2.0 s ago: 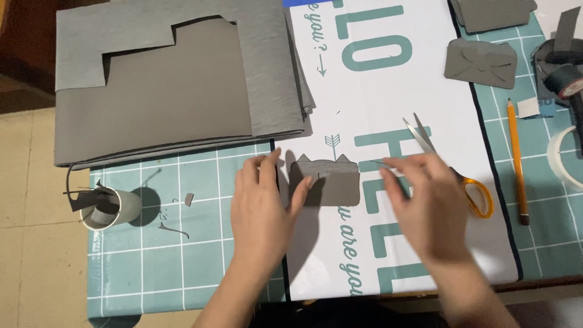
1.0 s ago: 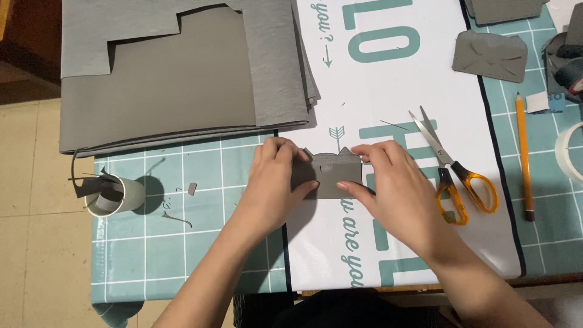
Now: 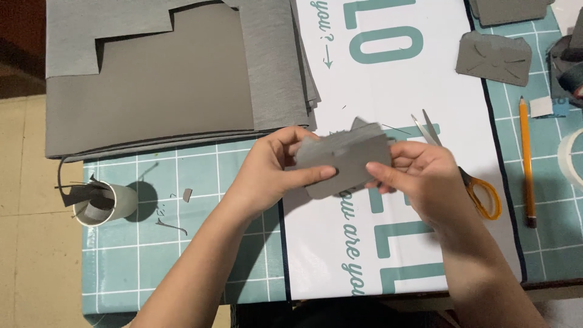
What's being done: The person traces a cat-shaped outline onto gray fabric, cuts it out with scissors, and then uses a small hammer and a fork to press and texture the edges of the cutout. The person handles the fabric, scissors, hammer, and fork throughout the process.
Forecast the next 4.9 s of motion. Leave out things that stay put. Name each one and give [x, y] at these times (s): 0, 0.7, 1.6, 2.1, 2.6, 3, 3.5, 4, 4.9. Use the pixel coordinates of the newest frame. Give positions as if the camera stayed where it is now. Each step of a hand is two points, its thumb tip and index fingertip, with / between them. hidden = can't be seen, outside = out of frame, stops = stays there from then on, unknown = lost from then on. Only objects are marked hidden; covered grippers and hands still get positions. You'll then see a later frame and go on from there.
gray cat-shaped fabric cutout: [344, 160] [351, 146] [345, 168] [345, 166] [346, 169] [346, 167] [345, 167] [348, 163] [353, 159]
left hand: [331, 174]/[322, 149] [314, 148]/[305, 146] [315, 178]/[304, 167] [332, 203]/[349, 176] [330, 191]/[345, 175] [343, 213]/[377, 177] [351, 213]/[355, 182] [335, 189]/[357, 175] [335, 193]/[354, 175]
right hand: [367, 168]/[369, 168] [385, 153]/[393, 144] [370, 178]/[383, 165] [371, 181]/[383, 164] [379, 188]/[377, 154] [402, 185]/[399, 159] [387, 181]/[379, 163] [372, 172]/[378, 158] [379, 167]/[381, 158]

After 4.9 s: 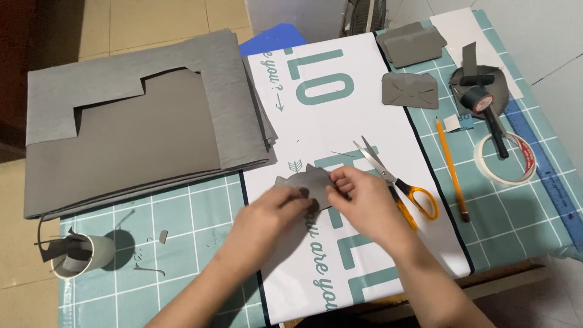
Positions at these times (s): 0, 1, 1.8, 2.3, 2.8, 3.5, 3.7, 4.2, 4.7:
small black hammer: [489, 117] [489, 117] [489, 117] [489, 117] [490, 119] [538, 83] [569, 70] [578, 71] [540, 186]
metal pronged fork punch: hidden hidden hidden hidden hidden [495, 126] [495, 126] [508, 103] [434, 153]
left hand: [295, 218]/[309, 200] [290, 211]/[284, 179] [293, 216]/[311, 205] [297, 211]/[318, 194] [297, 210]/[317, 195] stops
right hand: [330, 190]/[332, 183] [329, 178]/[330, 169] [322, 182]/[327, 176] [530, 104]/[529, 112] [487, 134]/[503, 140] [557, 107]/[549, 106] [519, 105]/[542, 120] [531, 116]/[549, 117] [467, 175]/[489, 174]

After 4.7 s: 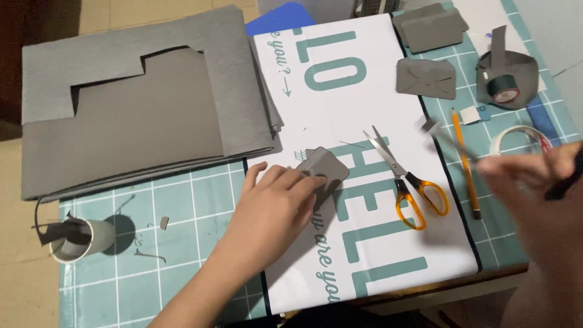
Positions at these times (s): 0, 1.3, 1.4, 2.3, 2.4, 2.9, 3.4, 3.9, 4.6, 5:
gray cat-shaped fabric cutout: [321, 171] [315, 182] [315, 182] [315, 180] [315, 180] [315, 183] [313, 190] [312, 189] [317, 181] [317, 180]
small black hammer: [567, 182] [372, 149] [379, 152] [388, 147] [388, 141] [336, 114] [332, 123] [339, 126] [360, 125] [367, 131]
metal pronged fork punch: [453, 144] [299, 181] [293, 181] [298, 171] [296, 174] [300, 155] [298, 158] [305, 166] [318, 182] [318, 180]
left hand: [308, 196]/[322, 184] [278, 192]/[282, 192] [286, 195]/[280, 192] [304, 191]/[281, 183] [307, 191]/[284, 186] [296, 166]/[295, 164] [295, 174]/[295, 166] [300, 174]/[303, 163] [310, 185]/[314, 166] [311, 183]/[313, 162]
right hand: [487, 168]/[511, 167] [350, 198]/[370, 196] [351, 200]/[371, 195] [351, 189]/[370, 184] [351, 186]/[370, 179] [326, 166]/[350, 157] [324, 180]/[343, 172] [326, 181]/[349, 171] [340, 182]/[362, 172] [343, 185]/[374, 177]

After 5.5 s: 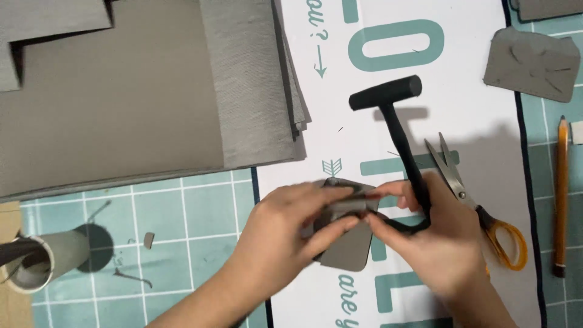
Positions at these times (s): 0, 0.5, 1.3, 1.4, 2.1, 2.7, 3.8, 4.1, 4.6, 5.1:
gray cat-shaped fabric cutout: [345, 228] [342, 239] [344, 236] [344, 236] [344, 241] [343, 246] [344, 219] [347, 217] stops
small black hammer: [403, 150] [396, 147] [389, 147] [390, 146] [393, 148] [416, 137] [522, 200] [510, 188] [515, 192] [502, 189]
metal pronged fork punch: [346, 208] [330, 199] [353, 181] [357, 181] [369, 193] [386, 199] [462, 197] [455, 192] [461, 193] [454, 191]
left hand: [346, 217]/[346, 185] [337, 206]/[346, 203] [348, 183]/[358, 184] [349, 181]/[363, 183] [357, 191]/[364, 192] [358, 198]/[374, 198] [365, 270]/[361, 237] [374, 272]/[365, 237] stops
right hand: [370, 213]/[396, 208] [363, 214]/[412, 210] [363, 213]/[413, 212] [363, 214]/[414, 211] [362, 215]/[411, 213] [360, 210]/[389, 187] [421, 194]/[465, 187] [415, 192]/[453, 199] [419, 192]/[456, 191] [414, 193]/[455, 201]

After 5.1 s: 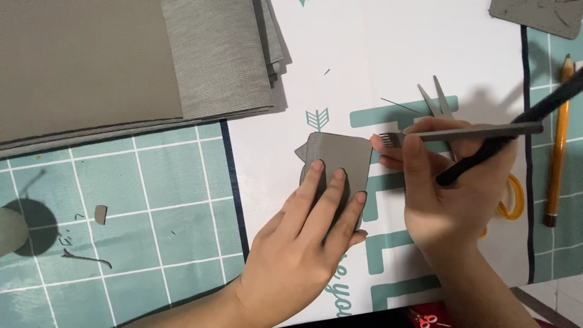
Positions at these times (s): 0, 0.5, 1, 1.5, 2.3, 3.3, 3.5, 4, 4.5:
small black hammer: [519, 126] [498, 130] [494, 128] [492, 145] [493, 95] [455, 84] [442, 87] [404, 99] [383, 111]
metal pronged fork punch: [461, 134] [440, 138] [438, 138] [435, 144] [423, 112] [392, 115] [386, 119] [372, 124] [361, 127]
left hand: [369, 231]/[360, 194] [367, 230]/[355, 198] [352, 211]/[350, 208] [357, 214]/[346, 211] [323, 217]/[348, 204] [346, 220]/[351, 202] [345, 223]/[351, 204] [342, 223]/[349, 204] [340, 224]/[348, 202]
right hand: [413, 140]/[461, 146] [392, 150]/[440, 151] [390, 150]/[431, 133] [389, 152]/[439, 153] [391, 138]/[435, 138] [355, 121]/[400, 147] [358, 121]/[394, 144] [356, 128]/[396, 148] [357, 129]/[392, 146]

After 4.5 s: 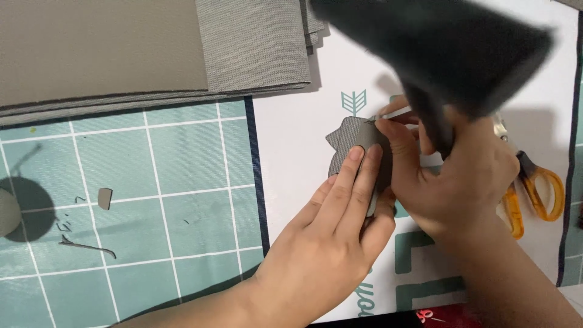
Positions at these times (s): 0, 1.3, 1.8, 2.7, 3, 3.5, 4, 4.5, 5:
small black hammer: [426, 96] [458, 6] outside [452, 5] [448, 7] [444, 9] [443, 10] [451, 2] [449, 8]
metal pronged fork punch: [398, 112] [416, 88] [414, 57] [401, 62] [399, 62] [396, 60] [395, 56] [400, 56] [404, 61]
left hand: [376, 218]/[383, 195] [357, 223]/[389, 195] [363, 226]/[389, 196] [368, 223]/[386, 199] [368, 224]/[386, 198] [372, 221]/[386, 198] [379, 219]/[385, 199] stops
right hand: [393, 115]/[433, 134] [381, 119]/[443, 119] [388, 98]/[449, 68] [385, 101]/[442, 63] [383, 101]/[440, 65] [380, 100]/[438, 63] [380, 100]/[440, 71] [384, 100]/[443, 75] [377, 107]/[445, 91]

